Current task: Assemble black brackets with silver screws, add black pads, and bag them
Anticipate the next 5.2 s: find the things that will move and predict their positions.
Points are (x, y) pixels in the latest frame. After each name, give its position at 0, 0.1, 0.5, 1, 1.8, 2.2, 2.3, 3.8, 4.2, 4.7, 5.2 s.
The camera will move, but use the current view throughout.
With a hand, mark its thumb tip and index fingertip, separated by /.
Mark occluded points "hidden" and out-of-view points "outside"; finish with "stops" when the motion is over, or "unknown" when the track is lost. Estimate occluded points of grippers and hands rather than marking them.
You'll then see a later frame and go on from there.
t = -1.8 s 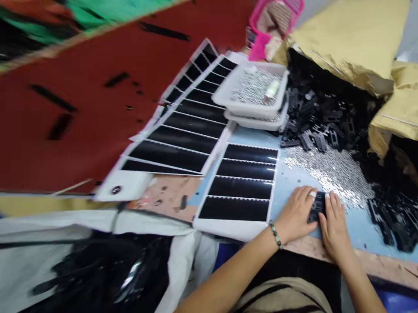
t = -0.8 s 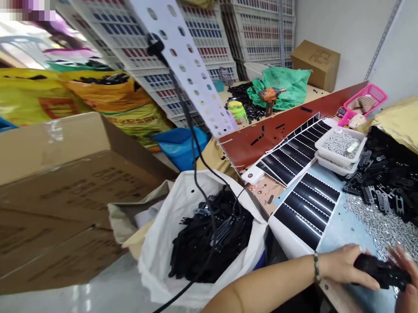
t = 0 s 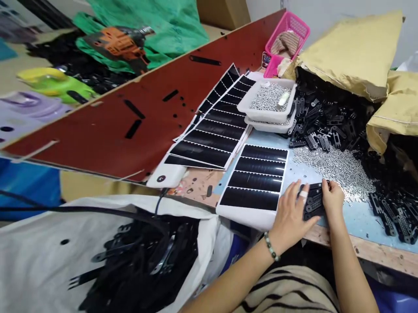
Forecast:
sheet of black adhesive pads: (256, 181) (256, 181) (256, 181) (256, 192) stops
small strip of black pads: hidden hidden hidden hidden (265, 231) (264, 272) (266, 256) (304, 237) (303, 231) (303, 227) (306, 228)
left hand: (316, 216)/(309, 186) (319, 215)/(316, 187) (312, 215)/(308, 191) (262, 229)/(267, 229) (261, 226)/(263, 238) (265, 246)/(273, 287) (260, 238)/(280, 262) (300, 231)/(313, 217) (306, 227)/(315, 214) (304, 221)/(312, 208) (307, 223)/(314, 208)
right hand: (323, 180)/(323, 189) (323, 181)/(321, 185) (327, 189)/(326, 180) (266, 227)/(264, 204) (257, 219)/(261, 222) (270, 184)/(277, 187) (269, 189)/(276, 190) (321, 209)/(321, 211) (317, 210)/(320, 201) (323, 200)/(323, 201) (320, 198)/(320, 198)

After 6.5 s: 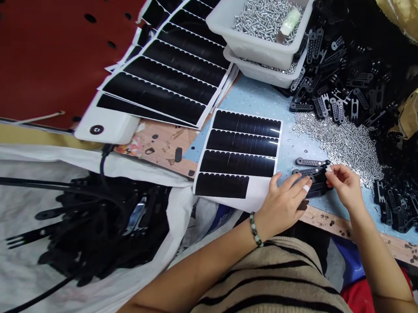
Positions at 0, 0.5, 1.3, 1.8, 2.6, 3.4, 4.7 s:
small strip of black pads: (303, 205) (309, 200) (298, 197) (290, 194) (293, 197) hidden hidden
left hand: (307, 200)/(313, 186) (312, 198)/(318, 181) (300, 198)/(314, 185) (292, 188)/(300, 178) (294, 192)/(304, 176) (302, 183)/(304, 165) (310, 190)/(321, 167)
right hand: (326, 173)/(327, 172) (324, 171)/(326, 170) (314, 187)/(316, 170) (314, 170)/(312, 171) (311, 170)/(311, 170) (317, 160)/(318, 162) (313, 193)/(311, 175)

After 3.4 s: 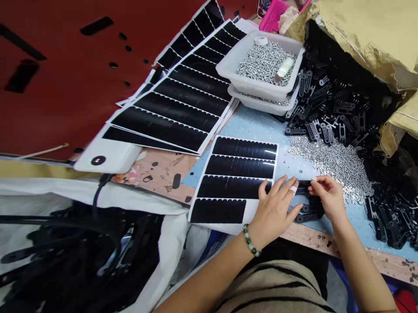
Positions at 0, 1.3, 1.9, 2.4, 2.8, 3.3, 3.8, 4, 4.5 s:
bunch of black brackets: (308, 200) (316, 196) (307, 200) (108, 281) hidden hidden hidden hidden hidden
sheet of black adhesive pads: (235, 183) (235, 183) (235, 183) (235, 183) (240, 168) (240, 160) stops
black plastic bracket: hidden hidden hidden hidden (316, 136) (307, 159) (310, 171) (316, 171) (329, 184)
left hand: (300, 203)/(301, 186) (308, 211)/(317, 186) (306, 219)/(303, 186) (166, 273)/(143, 247) (271, 179)/(260, 156) (299, 168)/(303, 147) (311, 175)/(307, 176) (320, 175)/(317, 177) (334, 189)/(329, 187)
right hand: (313, 181)/(314, 182) (311, 213)/(309, 195) (349, 205)/(349, 191) (316, 155)/(318, 146) (311, 140)/(315, 134) (316, 165)/(311, 156) (374, 165)/(371, 162) (377, 168)/(373, 162) (343, 188)/(340, 186)

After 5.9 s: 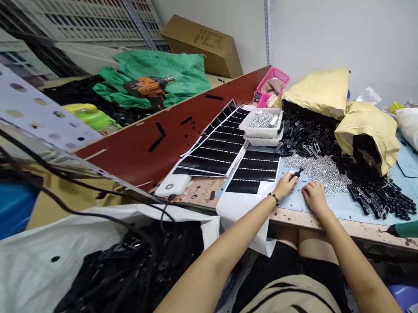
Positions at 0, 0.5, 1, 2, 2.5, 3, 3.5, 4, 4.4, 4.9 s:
black plastic bracket: (296, 175) (293, 187) (295, 195) (298, 199) (299, 199) (303, 197) (300, 202) stops
black plastic bracket: hidden hidden hidden hidden hidden hidden (282, 155) (299, 160) (297, 145) (306, 164)
left hand: (296, 176)/(296, 179) (293, 187)/(295, 187) (293, 192)/(297, 192) (296, 191)/(299, 193) (296, 192)/(300, 194) (299, 190)/(299, 194) (298, 197)/(302, 186) (302, 166)/(304, 159) (301, 150)/(300, 149) (309, 161)/(309, 164)
right hand: (303, 190)/(302, 190) (303, 192)/(303, 187) (301, 193)/(297, 193) (303, 197)/(300, 198) (303, 198)/(300, 198) (304, 198)/(302, 199) (285, 157)/(282, 154) (303, 162)/(298, 162) (340, 162)/(339, 160) (330, 161)/(330, 160)

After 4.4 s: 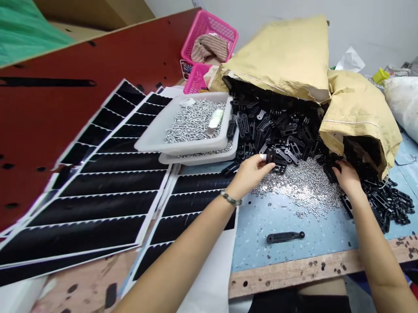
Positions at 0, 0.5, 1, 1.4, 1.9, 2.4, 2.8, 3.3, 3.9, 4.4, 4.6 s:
black plastic bracket: (270, 159) (287, 192) (277, 201) (263, 202) (271, 216) (268, 217) (268, 219) (266, 225) (267, 230) (267, 232) (271, 231)
left hand: (277, 167)/(277, 164) (292, 183)/(294, 186) (292, 199)/(289, 195) (276, 200)/(275, 203) (275, 211)/(281, 209) (276, 210)/(281, 209) (274, 213)/(279, 212) (274, 214)/(278, 213) (281, 221)/(285, 221) (281, 221)/(284, 220) (282, 217)/(286, 217)
right hand: (332, 167)/(330, 163) (323, 178)/(322, 174) (294, 196)/(292, 195) (290, 203)/(291, 202) (287, 212)/(283, 210) (286, 216)/(282, 213) (285, 218)/(281, 217) (283, 219)/(281, 216) (291, 230)/(288, 229) (290, 226)/(288, 226) (289, 226)/(287, 224)

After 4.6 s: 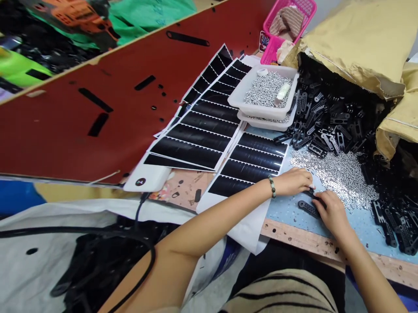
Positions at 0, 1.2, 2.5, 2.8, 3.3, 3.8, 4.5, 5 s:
black plastic bracket: (313, 195) (323, 203) stops
black plastic bracket: hidden (316, 161) (339, 178) (335, 182) (328, 192) (317, 199) (315, 196) (315, 196)
black plastic bracket: hidden hidden hidden hidden hidden (335, 149) (322, 163) (327, 169)
left hand: (311, 191)/(314, 193) (319, 156)/(318, 154) (342, 186)/(335, 181) (336, 184)/(326, 186) (323, 191)/(324, 193) (316, 197)/(323, 191) (325, 167)/(323, 169) (332, 175)/(331, 169)
right hand: (316, 201)/(313, 199) (331, 171)/(327, 167) (345, 182)/(346, 185) (344, 184)/(341, 184) (328, 200)/(327, 193) (337, 154)/(338, 147) (359, 157)/(355, 152) (339, 163)/(335, 160)

